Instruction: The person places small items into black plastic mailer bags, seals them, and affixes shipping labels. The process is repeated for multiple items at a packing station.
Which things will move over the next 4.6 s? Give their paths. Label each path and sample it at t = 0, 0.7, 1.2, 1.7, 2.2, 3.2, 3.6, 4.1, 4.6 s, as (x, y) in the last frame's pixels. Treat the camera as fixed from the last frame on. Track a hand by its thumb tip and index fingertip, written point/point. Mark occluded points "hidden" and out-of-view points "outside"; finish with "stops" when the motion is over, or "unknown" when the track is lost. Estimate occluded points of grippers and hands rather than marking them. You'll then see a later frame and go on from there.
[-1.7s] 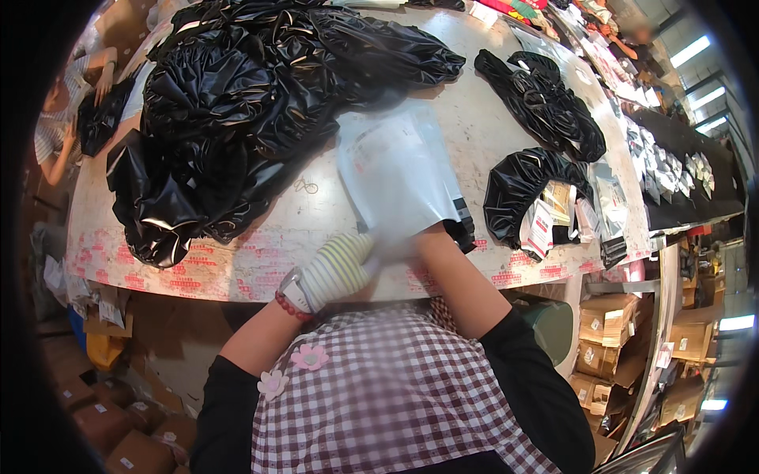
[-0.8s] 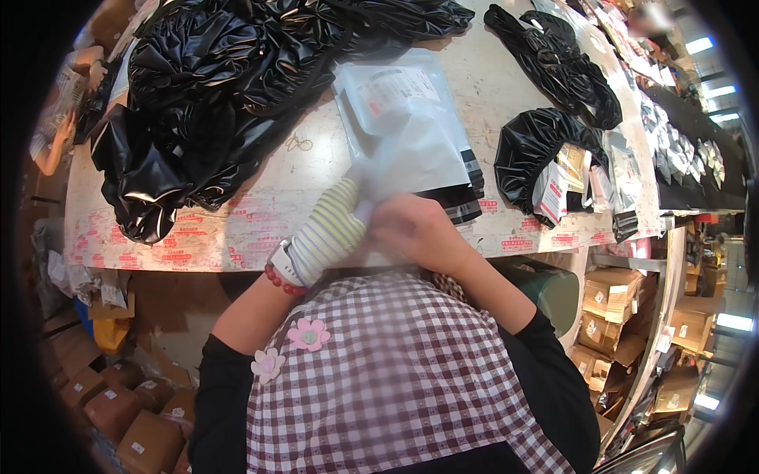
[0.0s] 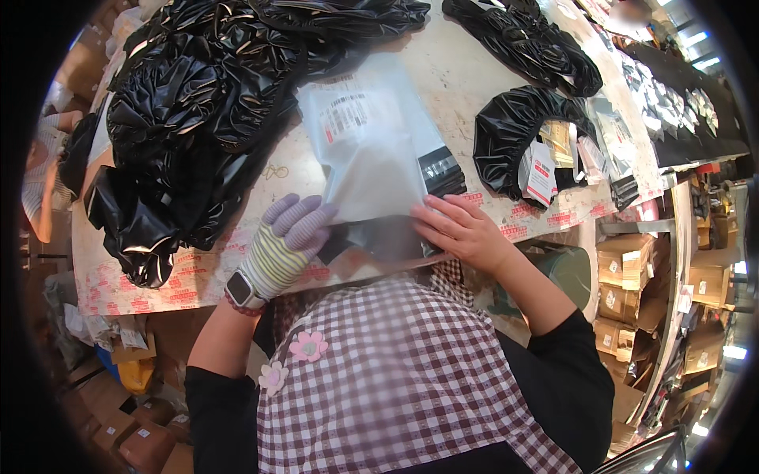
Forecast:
pale grey plastic mailer bag: (370, 166) (354, 176) (611, 38) hidden hidden hidden hidden hidden hidden
glossy black elastic seat cover: hidden hidden hidden (261, 90) (260, 39) (371, 162) (383, 95) (377, 154) (380, 158)
left hand: (318, 239)/(328, 227) (317, 198)/(302, 173) (331, 202)/(326, 168) (293, 138)/(279, 108) outside (325, 164)/(315, 141) (255, 198)/(232, 172) (322, 207)/(304, 163) (328, 192)/(323, 152)
right hand: (445, 234)/(427, 217) (387, 176)/(381, 178) (561, 96)/(571, 75) (358, 212)/(344, 168) (354, 215)/(341, 175) (411, 215)/(407, 195) (488, 157)/(494, 119) (403, 243)/(398, 205) (535, 200)/(531, 182)

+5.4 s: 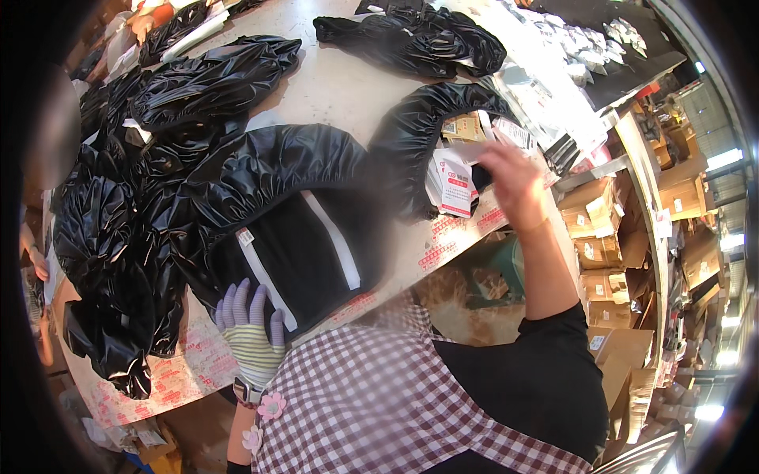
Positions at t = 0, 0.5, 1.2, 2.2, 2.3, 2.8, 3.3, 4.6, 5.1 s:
glossy black elastic seat cover: (285, 225) (285, 225) (262, 231) (244, 242) (238, 242) (314, 216) (282, 232) (296, 247) (307, 237)
white-red card with small packets: (472, 154) (468, 114) (273, 235) (253, 247) (252, 251) hidden hidden hidden hidden
left hand: (274, 312)/(259, 287) (278, 313)/(262, 287) (208, 253)/(205, 241) (212, 318)/(191, 308) (198, 311)/(176, 301) (315, 287)/(302, 258) (204, 268)/(188, 245) (240, 218)/(218, 198) (316, 249)/(274, 204)
right hand: (494, 165)/(481, 149) (470, 137)/(468, 133) (313, 258)/(303, 247) (269, 242)/(252, 191) (270, 263)/(262, 207) (366, 245)/(377, 225) (279, 282)/(263, 234) (319, 294)/(300, 268) (384, 231)/(386, 231)

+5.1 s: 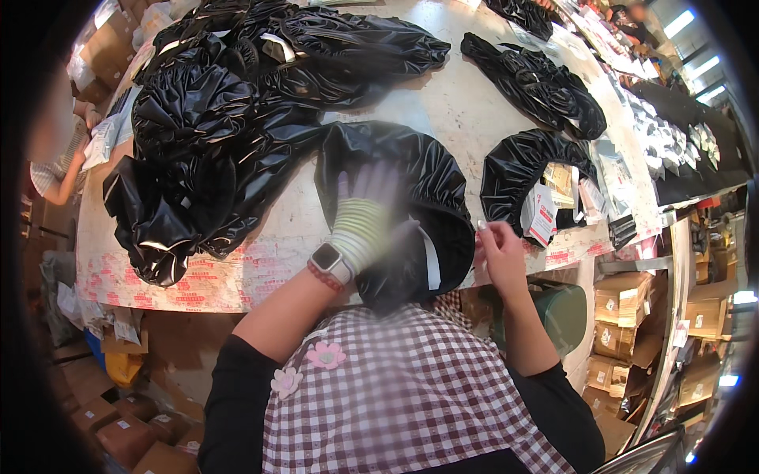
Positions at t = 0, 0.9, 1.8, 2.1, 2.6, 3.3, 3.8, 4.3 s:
pale grey plastic mailer bag: (404, 160) (404, 160) (404, 160) (404, 160) (404, 160) (404, 160) (386, 152) (381, 155)
glossy black elastic seat cover: (401, 211) (393, 205) (382, 217) (376, 198) (391, 219) (395, 227) (421, 221) (397, 214)
left hand: (409, 223)/(390, 169) (420, 231)/(417, 195) (384, 261)/(380, 192) (354, 235)/(364, 198) (372, 275)/(383, 238) (370, 190)/(370, 180) (378, 194)/(378, 188) (371, 204)/(366, 187)
right hand: (475, 230)/(474, 232) (422, 222)/(418, 195) (444, 289)/(413, 259) (396, 236)/(399, 220) (418, 247)/(419, 222) (421, 262)/(407, 225) (447, 257)/(443, 225) (402, 203)/(410, 155)

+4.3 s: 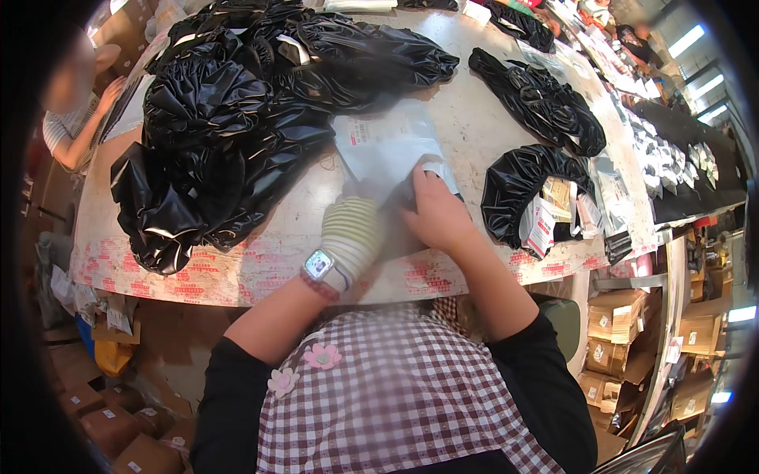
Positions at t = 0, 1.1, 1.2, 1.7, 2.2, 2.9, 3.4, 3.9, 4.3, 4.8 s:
pale grey plastic mailer bag: (391, 160) (397, 192) (396, 190) (395, 204) (387, 188) (555, 130) hidden hidden hidden hidden
glossy black elastic seat cover: hidden hidden hidden hidden hidden hidden (257, 151) (344, 86) (404, 185) (355, 204)
left hand: (377, 208)/(373, 191) (361, 247)/(367, 241) (366, 248)/(369, 239) (322, 252)/(327, 239) (328, 201)/(337, 203) (344, 211)/(337, 189) (282, 146)/(275, 138) (265, 72)/(274, 58) (355, 182)/(336, 158) (288, 194)/(291, 168)
right hand: (406, 209)/(417, 163) (377, 262)/(380, 257) (381, 268)/(382, 261) (544, 293)/(550, 284) (429, 205)/(431, 225) (564, 137)/(555, 131) (414, 245)/(412, 207) (398, 263)/(387, 229) (430, 267)/(426, 253) (427, 215)/(426, 201)

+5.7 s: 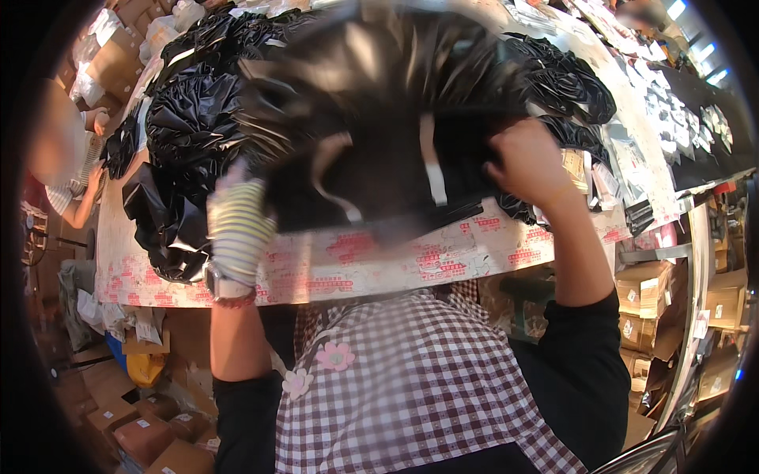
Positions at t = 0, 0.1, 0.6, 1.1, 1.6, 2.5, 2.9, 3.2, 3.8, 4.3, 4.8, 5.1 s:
glossy black elastic seat cover: (385, 124) (395, 172) (395, 177) (395, 177) (395, 177) (395, 177) (395, 177) (395, 177) (395, 177) (387, 165) (364, 178) (398, 167)
white-red card with small packets: (556, 199) (556, 199) (556, 199) (556, 198) (554, 198) (553, 199) (554, 197) (594, 144) (576, 170) (394, 177) (373, 182) hidden
left hand: (265, 205)/(262, 184) (307, 219)/(306, 192) (382, 274)/(378, 220) stops
right hand: (499, 162)/(503, 152) (478, 182)/(479, 173) (527, 219)/(539, 189) (557, 226)/(555, 208) (552, 233)/(552, 215) (548, 233)/(551, 222) (558, 222)/(554, 215) (591, 178)/(590, 163) (586, 172)/(587, 175) (409, 210)/(407, 201) (391, 178)/(397, 138) (388, 228)/(387, 208)

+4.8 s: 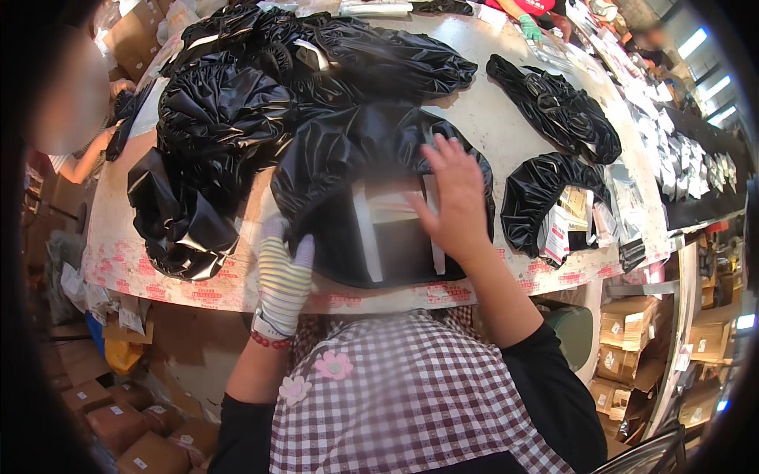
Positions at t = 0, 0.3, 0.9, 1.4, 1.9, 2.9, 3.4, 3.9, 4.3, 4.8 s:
pale grey plastic mailer bag: hidden hidden hidden (447, 175) (447, 175) (447, 175) (411, 170) (417, 160) (412, 159) (413, 176)
glossy black elastic seat cover: (379, 196) (414, 188) (418, 203) (395, 191) (391, 193) (406, 209) (482, 255) (431, 226) (416, 219) hidden
left hand: (312, 238)/(299, 220) (434, 222)/(443, 187) (437, 246)/(431, 206) (395, 233)/(401, 203) (376, 240)/(384, 198) (383, 183)/(392, 168) (413, 241)/(409, 224) (414, 191)/(415, 183) (389, 213)/(388, 205) (382, 243)/(383, 240)
right hand: (409, 199)/(420, 161) (399, 248)/(399, 228) (436, 221)/(436, 223) (376, 274)/(376, 260) (417, 243)/(411, 226) (411, 214)/(396, 173) (517, 282)/(517, 243) (451, 252)/(437, 206) (437, 213)/(438, 188) (420, 238)/(422, 228)

